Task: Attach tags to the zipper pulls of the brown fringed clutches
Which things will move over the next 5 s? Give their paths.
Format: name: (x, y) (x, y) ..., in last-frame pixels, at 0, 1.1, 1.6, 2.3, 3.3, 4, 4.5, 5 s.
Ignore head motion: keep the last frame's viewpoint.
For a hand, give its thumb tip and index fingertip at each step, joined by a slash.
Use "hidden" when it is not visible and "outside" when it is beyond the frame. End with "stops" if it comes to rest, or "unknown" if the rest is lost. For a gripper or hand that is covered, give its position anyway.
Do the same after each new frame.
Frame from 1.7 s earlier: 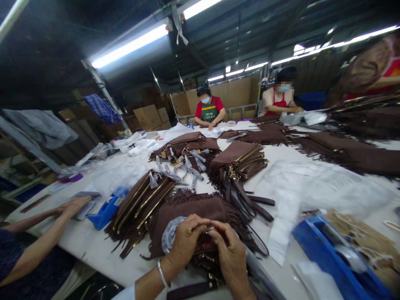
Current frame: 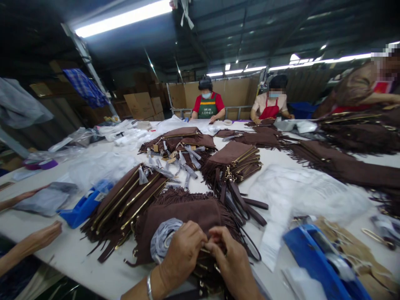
brown fringed clutch: (181, 221) (181, 221) (181, 221) (181, 221) (173, 231) (178, 228) (172, 225) (177, 233)
coiled strap wrapped in plastic: (166, 240) (171, 235) (172, 234) (168, 233) (239, 248) hidden hidden hidden
left hand: (204, 238)/(208, 246) (210, 237)/(209, 244) (208, 236)/(210, 243) (196, 230)/(203, 224) (181, 257)/(179, 253) (178, 244)/(179, 246) (178, 243)/(182, 243) (151, 266)/(163, 243)
right hand: (214, 244)/(211, 237) (212, 242)/(217, 244) (210, 239)/(216, 242) (210, 238)/(210, 238) (237, 280)/(236, 262) (203, 253)/(197, 254) (193, 242)/(186, 245) (198, 284)/(201, 267)

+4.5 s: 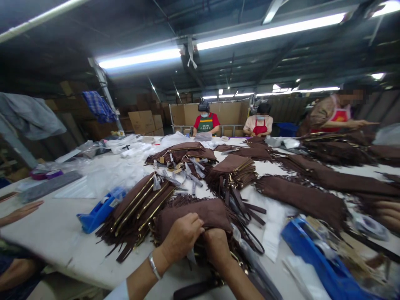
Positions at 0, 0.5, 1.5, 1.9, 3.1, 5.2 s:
left hand: (201, 229)/(203, 230) (177, 253)/(187, 232) (176, 250)/(190, 232) (180, 250)/(188, 233) (158, 235)/(155, 222) unknown
right hand: (210, 234)/(203, 238) (218, 263)/(219, 250) (206, 243)/(201, 240) (187, 251)/(186, 256) (218, 225)/(228, 213) unknown

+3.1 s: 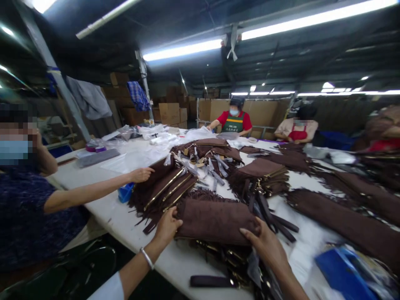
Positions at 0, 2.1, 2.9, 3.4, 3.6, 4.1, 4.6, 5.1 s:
brown fringed clutch: (216, 222) hidden hidden (157, 191) stops

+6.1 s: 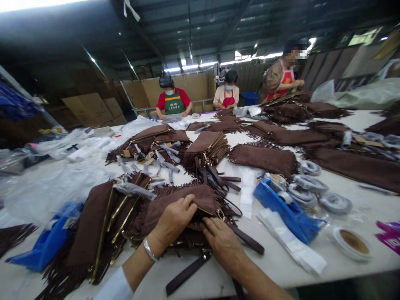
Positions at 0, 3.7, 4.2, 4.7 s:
thin plastic tag fastener: hidden hidden outside (324, 154)
right hand: (205, 235)/(200, 225) (367, 171)/(374, 171) outside (337, 146)/(330, 148)

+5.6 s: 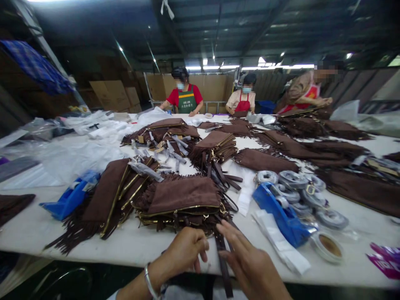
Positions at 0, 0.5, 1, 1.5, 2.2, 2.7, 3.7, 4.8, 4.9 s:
brown fringed clutch: (183, 195) (183, 195) (183, 195) (184, 196) (184, 193) (184, 192) (184, 194) (200, 186) (207, 187)
thin plastic tag fastener: (208, 239) (215, 239) (222, 239) hidden hidden hidden hidden hidden hidden
left hand: (206, 243)/(206, 252) (208, 238)/(203, 251) (219, 236)/(219, 247) (199, 215)/(204, 216) (195, 201)/(200, 200) (199, 202)/(202, 201) (201, 201)/(204, 200) unknown

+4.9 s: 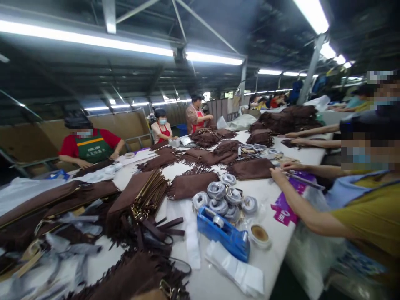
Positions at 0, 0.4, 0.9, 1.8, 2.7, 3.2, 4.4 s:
brown fringed clutch: (131, 282) (138, 282) (146, 283) outside outside outside outside
coiled strap wrapped in plastic: (201, 201) (201, 201) (186, 200) outside outside outside outside

